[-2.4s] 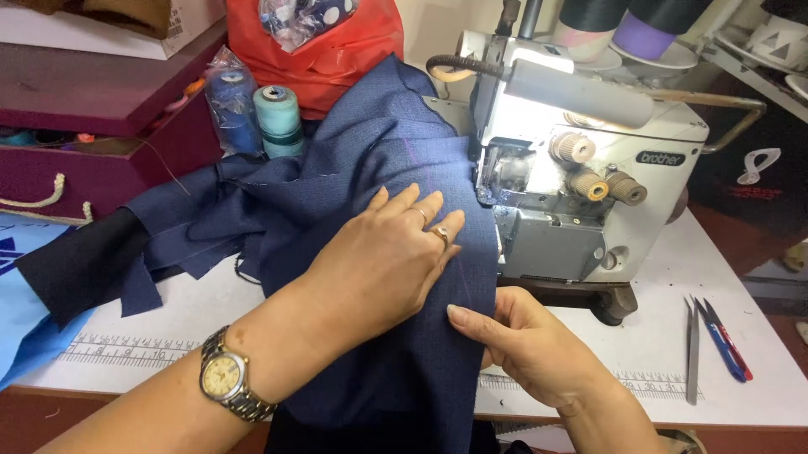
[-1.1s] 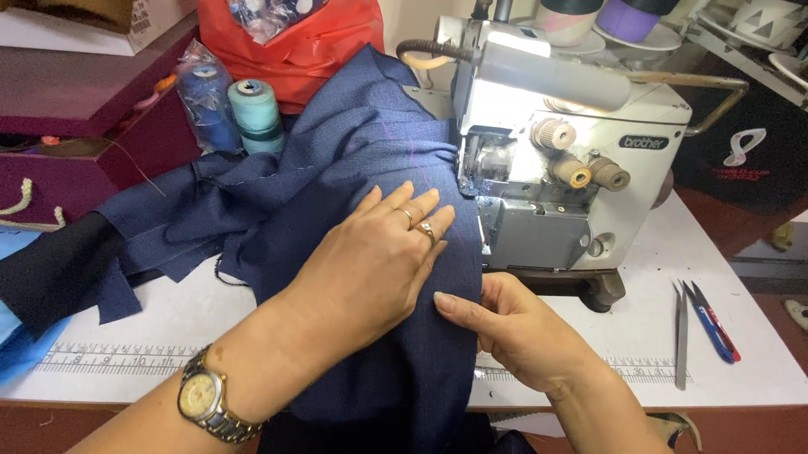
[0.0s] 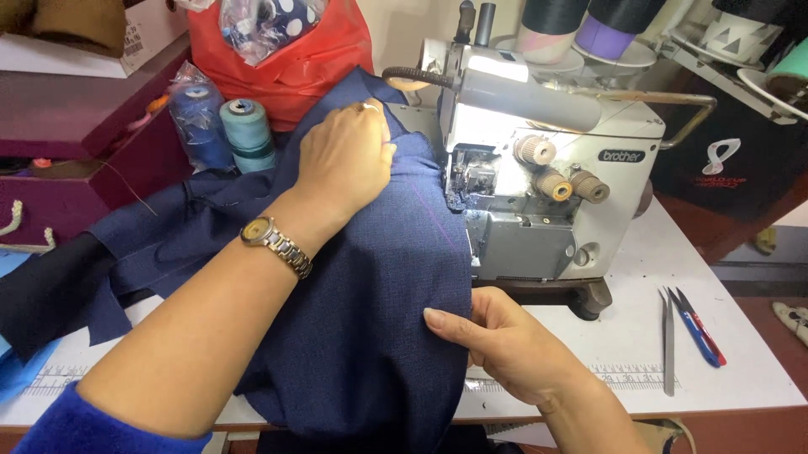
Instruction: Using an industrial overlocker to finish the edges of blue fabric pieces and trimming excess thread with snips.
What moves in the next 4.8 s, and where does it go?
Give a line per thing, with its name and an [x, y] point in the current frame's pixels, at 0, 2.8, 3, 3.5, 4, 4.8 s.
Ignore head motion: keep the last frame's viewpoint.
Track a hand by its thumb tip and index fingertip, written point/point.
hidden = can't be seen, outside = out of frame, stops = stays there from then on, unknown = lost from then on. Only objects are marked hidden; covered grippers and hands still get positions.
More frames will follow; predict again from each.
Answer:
navy blue fabric piece: [360, 252] [378, 123] [348, 158] [345, 274] [357, 259] [364, 266]
left hand: [388, 149]/[379, 140] [438, 195]/[429, 181] [464, 206]/[453, 176] [431, 283]/[444, 258] [434, 263]/[454, 248] [433, 220]/[449, 213]
right hand: [428, 318]/[405, 325] outside outside [433, 341]/[418, 344] [433, 334]/[424, 346] [436, 320]/[411, 319]

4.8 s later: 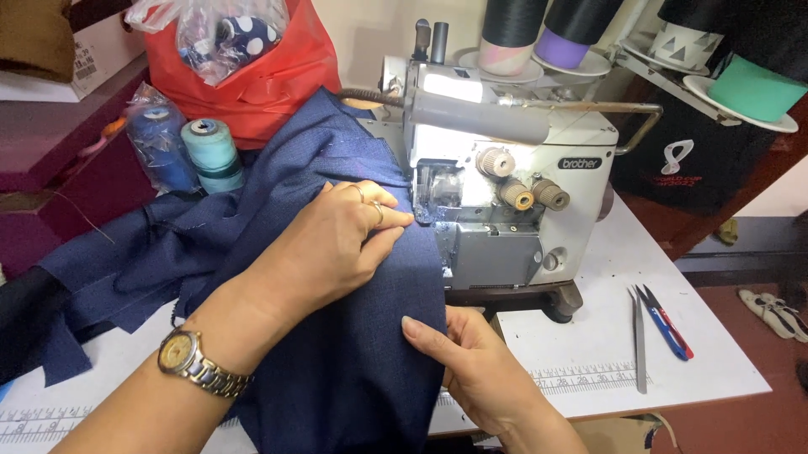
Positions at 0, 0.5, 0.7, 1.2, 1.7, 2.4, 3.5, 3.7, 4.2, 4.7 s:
navy blue fabric piece: [335, 277] [333, 268] [337, 265] [337, 266] [337, 261] [339, 272] [329, 279] [331, 276] [364, 284] [353, 282]
left hand: [399, 230]/[414, 223] [384, 161]/[380, 128] [376, 144]/[380, 145] [373, 177]/[358, 180] [371, 180]/[404, 161] [364, 179]/[347, 174] [345, 187]/[332, 194] [342, 189]/[336, 194] [352, 162]/[359, 160] [342, 179]/[340, 180]
right hand: [405, 325]/[383, 327] [396, 328]/[372, 328] [397, 328]/[373, 328] [399, 328]/[376, 326] [400, 327]/[376, 324] [399, 328]/[376, 330] [397, 329]/[376, 328] [400, 330]/[378, 330] [656, 283]/[644, 288] [684, 338]/[667, 313]

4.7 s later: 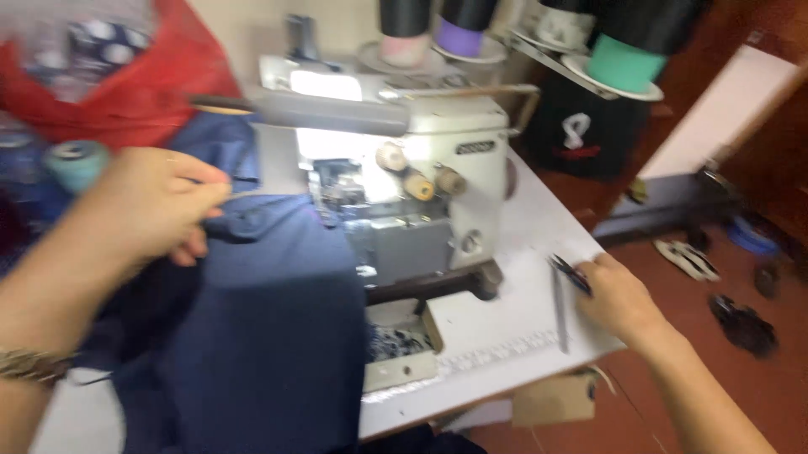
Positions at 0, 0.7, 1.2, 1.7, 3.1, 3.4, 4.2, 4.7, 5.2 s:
navy blue fabric piece: [259, 296] [212, 302] [201, 311] [198, 315] [223, 318] [218, 314] [207, 317] stops
blue and red thread snips: [574, 276] [340, 231] [212, 185] [206, 180] [588, 302] stops
left hand: [225, 191]/[228, 191] [209, 192]/[212, 206] [182, 198]/[204, 196] [182, 200]/[202, 199] [249, 213]/[229, 230] [194, 221]/[168, 230] [189, 243]/[173, 226] [215, 229]/[219, 224] [166, 231]/[164, 238]
right hand: [589, 293]/[575, 273] [387, 271]/[343, 224] [257, 199]/[240, 174] [241, 196]/[239, 186] [280, 220]/[270, 208] [275, 215]/[270, 212] [236, 225]/[233, 217] [235, 220]/[232, 210] [232, 214]/[234, 216]

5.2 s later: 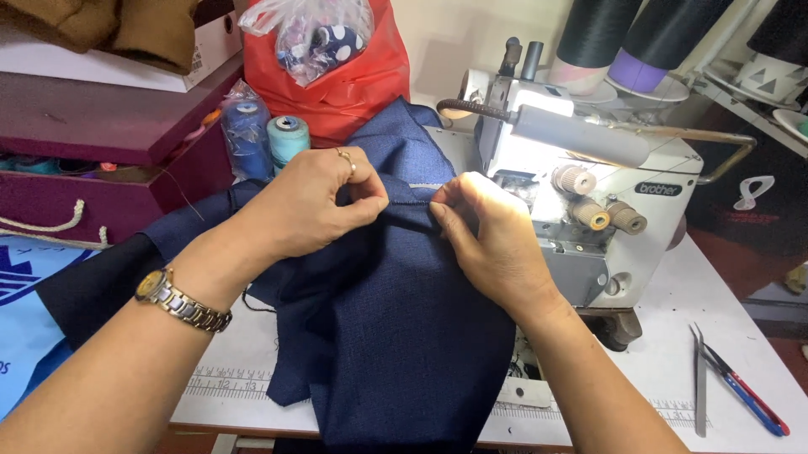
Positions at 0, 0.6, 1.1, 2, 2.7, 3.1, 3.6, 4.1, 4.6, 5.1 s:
navy blue fabric piece: [398, 284] [399, 282] [396, 281] [407, 283] [413, 282] [418, 282] [411, 280] [417, 278] stops
left hand: [383, 204]/[378, 208] [396, 208]/[386, 212] [403, 209]/[392, 210] [450, 214]/[462, 193] [459, 240]/[453, 237] [454, 283]/[469, 255] [466, 286]/[451, 277] [462, 284]/[463, 258] [463, 258]/[462, 234] [459, 233]/[459, 212]
right hand: [435, 201]/[435, 204] [437, 200]/[437, 205] [435, 202]/[435, 203] [470, 372]/[452, 365] [470, 413]/[454, 387] [483, 346]/[460, 359] [474, 359]/[455, 361] [469, 357]/[450, 353] [467, 347]/[444, 331] [465, 349]/[441, 329]

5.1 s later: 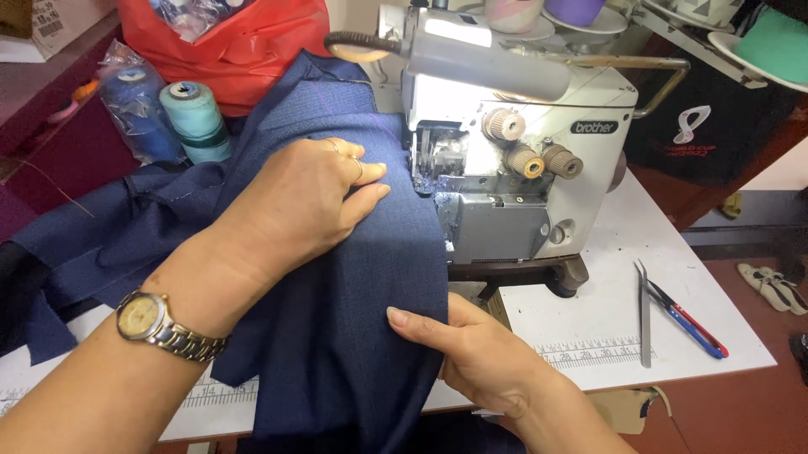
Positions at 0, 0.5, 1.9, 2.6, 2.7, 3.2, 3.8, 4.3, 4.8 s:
left hand: [381, 190]/[382, 168] [377, 259]/[383, 221] [385, 253]/[383, 228] [379, 254]/[387, 221] [380, 252]/[387, 219] [388, 218]/[384, 189] [385, 179]/[377, 152] [386, 168]/[357, 177] [396, 231]/[383, 192]
right hand: [393, 318]/[372, 298] [394, 326]/[374, 311] [400, 318]/[379, 327] [397, 318]/[373, 320] [398, 315]/[372, 317] [404, 303]/[380, 311] [404, 296]/[383, 308] [400, 305]/[378, 310] [401, 296]/[377, 292]

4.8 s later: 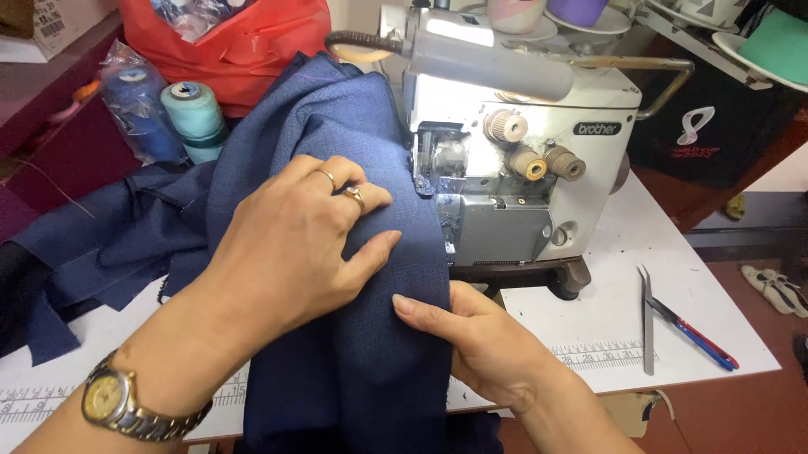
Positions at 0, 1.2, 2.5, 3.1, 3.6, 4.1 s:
navy blue fabric piece: [341, 246] [344, 242] [351, 240] [343, 245] [339, 251] [324, 253]
blue and red thread snips: [694, 334] [694, 334] [670, 237] [673, 234] [673, 273] [673, 273]
left hand: [395, 239]/[382, 198] [386, 170]/[379, 140] [387, 168]/[384, 139] [387, 167]/[383, 138] [379, 172]/[353, 161] [364, 231]/[350, 192]
right hand: [400, 305]/[376, 300] [409, 312]/[379, 309] [682, 238]/[664, 224] [679, 244]/[670, 224] [444, 313]/[432, 272] [394, 354]/[394, 359]

